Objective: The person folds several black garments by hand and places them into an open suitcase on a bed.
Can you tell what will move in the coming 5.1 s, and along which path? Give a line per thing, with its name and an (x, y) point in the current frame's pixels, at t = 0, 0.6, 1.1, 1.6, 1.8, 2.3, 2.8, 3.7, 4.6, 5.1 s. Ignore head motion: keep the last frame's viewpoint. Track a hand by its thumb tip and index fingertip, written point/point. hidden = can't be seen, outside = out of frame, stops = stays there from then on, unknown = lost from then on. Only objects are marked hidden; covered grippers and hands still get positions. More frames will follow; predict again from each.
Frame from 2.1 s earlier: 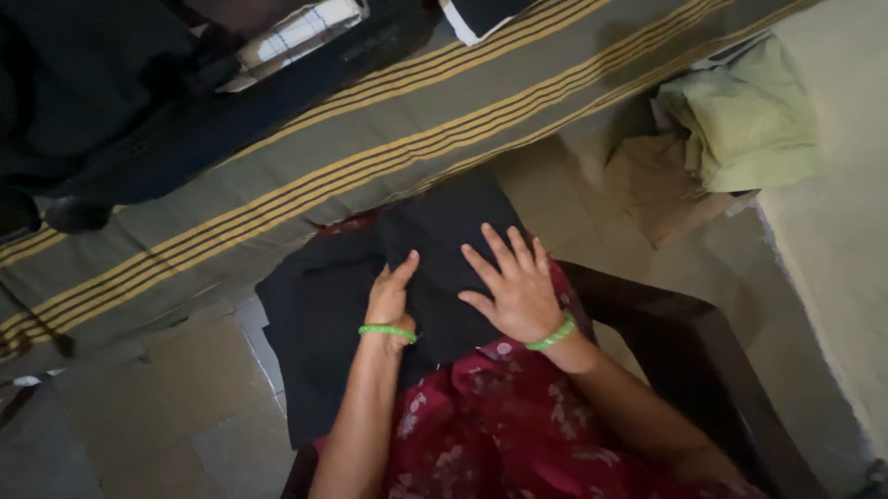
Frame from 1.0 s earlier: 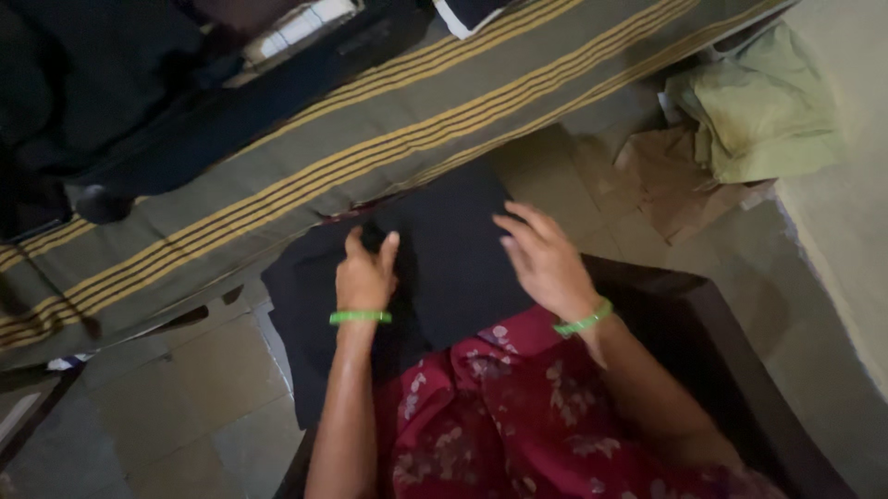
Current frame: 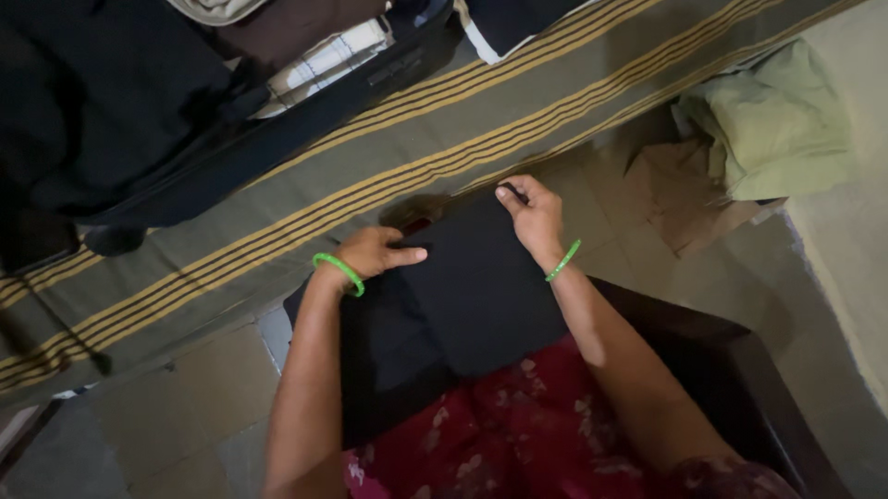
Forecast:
black T-shirt with white logo: (430, 312) (427, 317) (424, 312) (425, 312) (433, 312) (449, 361) (448, 329) (444, 365) (509, 305) (521, 287)
left hand: (425, 257)/(398, 236) (376, 250)/(356, 231) (302, 334)/(301, 327) (329, 334)/(325, 304) (296, 351)/(284, 301) (318, 414)/(285, 352) (309, 377)/(300, 351) (307, 423)/(310, 386) (543, 361)/(544, 321) (536, 344)/(529, 304)
right hand: (500, 190)/(504, 184) (509, 208)/(526, 164) (507, 261)/(527, 215) (529, 261)/(529, 229) (583, 261)/(580, 222) (473, 377)/(490, 330) (465, 341)/(461, 312) (528, 314)/(520, 272) (728, 214)/(709, 180) (774, 190)/(750, 160)

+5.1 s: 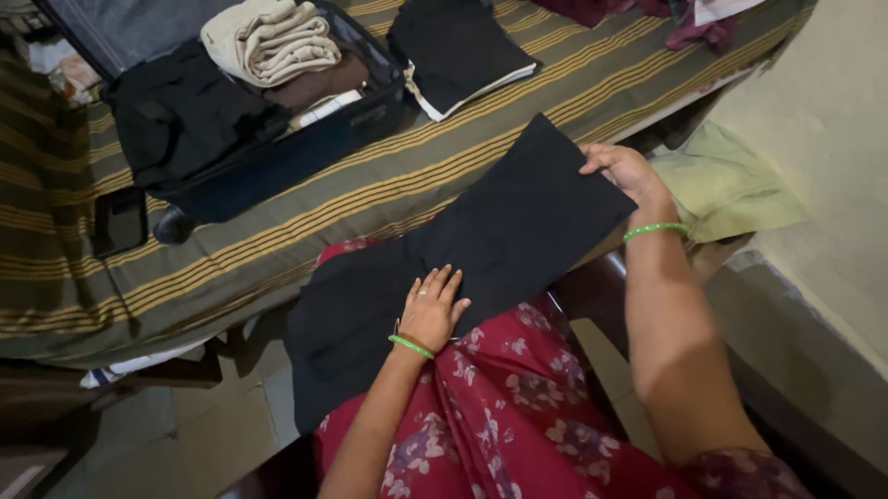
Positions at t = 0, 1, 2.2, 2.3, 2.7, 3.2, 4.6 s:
black T-shirt with white logo: (451, 261) (454, 265) (442, 259) (437, 258) (432, 262) (435, 263) (369, 308)
left hand: (468, 301)/(457, 270) (465, 301)/(456, 271) (469, 254)/(472, 250) (472, 244)/(483, 250) (477, 230)/(488, 237) (432, 212)/(430, 197) (237, 350)/(231, 323)
right hand: (587, 168)/(569, 158) (576, 173)/(559, 163) (566, 171)/(542, 155) (563, 168)/(538, 150) (552, 177)/(525, 150) (542, 187)/(514, 163) (464, 242)/(467, 219)

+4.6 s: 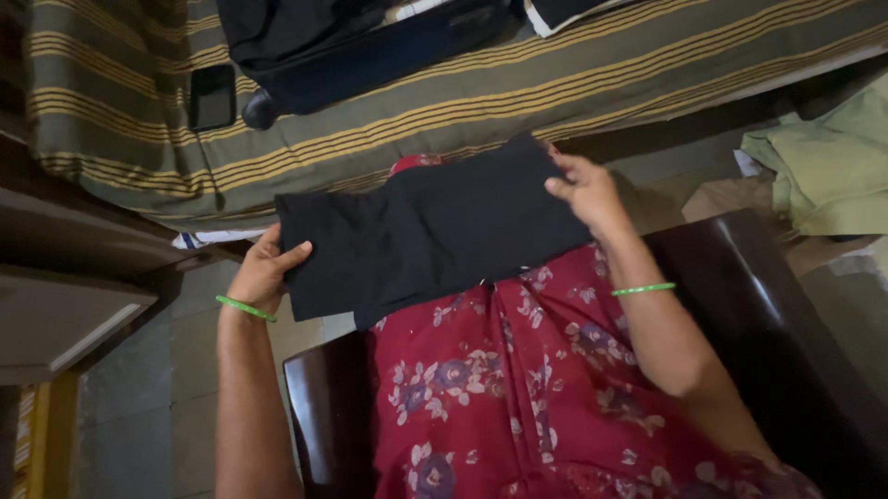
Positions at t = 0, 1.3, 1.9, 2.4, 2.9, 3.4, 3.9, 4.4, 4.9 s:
black T-shirt with white logo: (437, 233) (483, 228) (503, 215) (534, 201) (625, 181) (638, 183) (630, 184) (508, 183) (479, 224)
left hand: (310, 246)/(306, 219) (382, 216)/(382, 207) (466, 141)/(444, 112) (633, 83)/(608, 47) (405, 185)/(366, 165) (407, 195)/(402, 204) (428, 203)/(415, 196) (212, 207)/(203, 191) (243, 269)/(244, 254)
right hand: (548, 184)/(556, 159) (537, 197)/(545, 169) (577, 169)/(577, 151) (540, 208)/(560, 158) outside outside outside (885, 64)/(848, 36) (726, 116)/(699, 91)

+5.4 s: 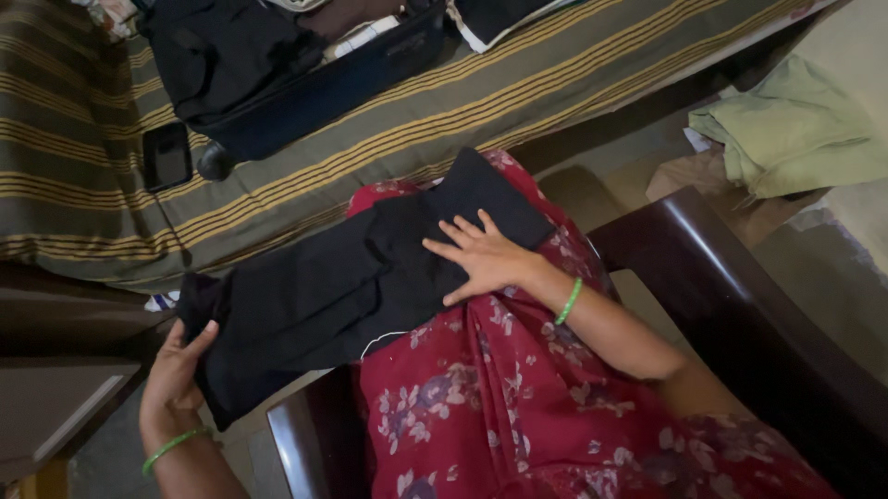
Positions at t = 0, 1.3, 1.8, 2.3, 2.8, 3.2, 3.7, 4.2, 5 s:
black T-shirt with white logo: (377, 277) (417, 253) (497, 227) (490, 224) (487, 219) (488, 218) (493, 210) (460, 222) (444, 246)
left hand: (213, 324)/(209, 304) (257, 275)/(243, 259) (510, 155)/(487, 145) (410, 235)/(410, 233) (411, 224)/(432, 228) (415, 222)/(434, 224) (429, 216)/(441, 219) (418, 205)/(407, 186) (350, 221)/(333, 209)
right hand: (451, 302)/(425, 239) (537, 169)/(547, 155) (543, 175)/(542, 167) (548, 169)/(559, 171) (555, 230)/(553, 197) (553, 190)/(561, 184) (558, 192)/(582, 156) (514, 193)/(526, 162) (480, 180)/(484, 161)

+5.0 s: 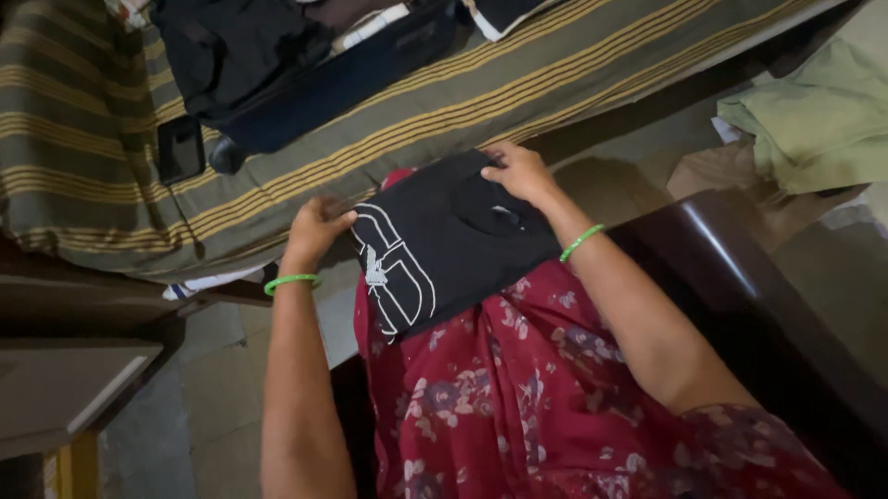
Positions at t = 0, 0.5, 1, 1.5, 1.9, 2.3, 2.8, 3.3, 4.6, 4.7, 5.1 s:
black T-shirt with white logo: (451, 243) (430, 248) (461, 218) (465, 233) (473, 230) (465, 227) (449, 230) (408, 240) (422, 265) stops
left hand: (355, 219)/(338, 207) (358, 230)/(360, 231) (371, 200)/(351, 180) (452, 235)/(430, 201) (467, 216)/(456, 193) (474, 186)/(458, 175) (494, 211)/(440, 175) (316, 231)/(299, 205) (291, 305)/(273, 266) (293, 305)/(275, 267) (290, 299)/(281, 269)
right hand: (487, 175)/(491, 155) (503, 234)/(512, 234) (560, 231)/(568, 209) (477, 233)/(473, 206) (512, 147)/(513, 145) (504, 179)/(499, 158) (455, 188)/(445, 177) (513, 166)/(522, 145) (385, 171)/(400, 172) (374, 182)/(385, 163) (362, 174)/(374, 162)

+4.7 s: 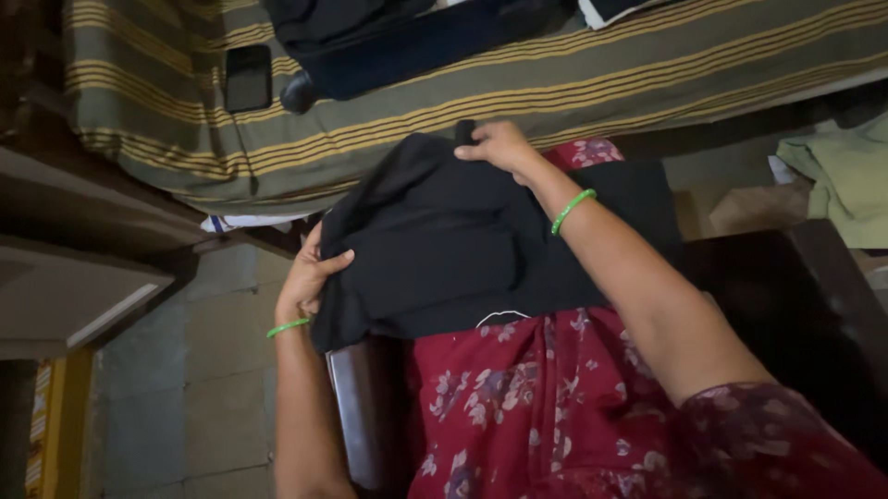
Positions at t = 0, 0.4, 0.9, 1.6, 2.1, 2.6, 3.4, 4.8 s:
black T-shirt with white logo: (486, 249) (489, 245) (490, 247) (506, 250) (503, 248) (516, 248) (523, 252) (536, 258)
left hand: (354, 256)/(343, 214) (353, 249)/(347, 216) (356, 244)/(355, 218) (365, 227)/(327, 203) (350, 224)/(343, 225) (379, 253)/(382, 244) (413, 220)/(417, 213) (396, 257)/(411, 273)
right hand: (458, 152)/(470, 136) (451, 141)/(463, 132) (444, 152)/(450, 142) (443, 190)/(448, 167) (420, 185)/(416, 172) (444, 199)/(437, 174) (504, 200)/(496, 180) (450, 265)/(441, 226)

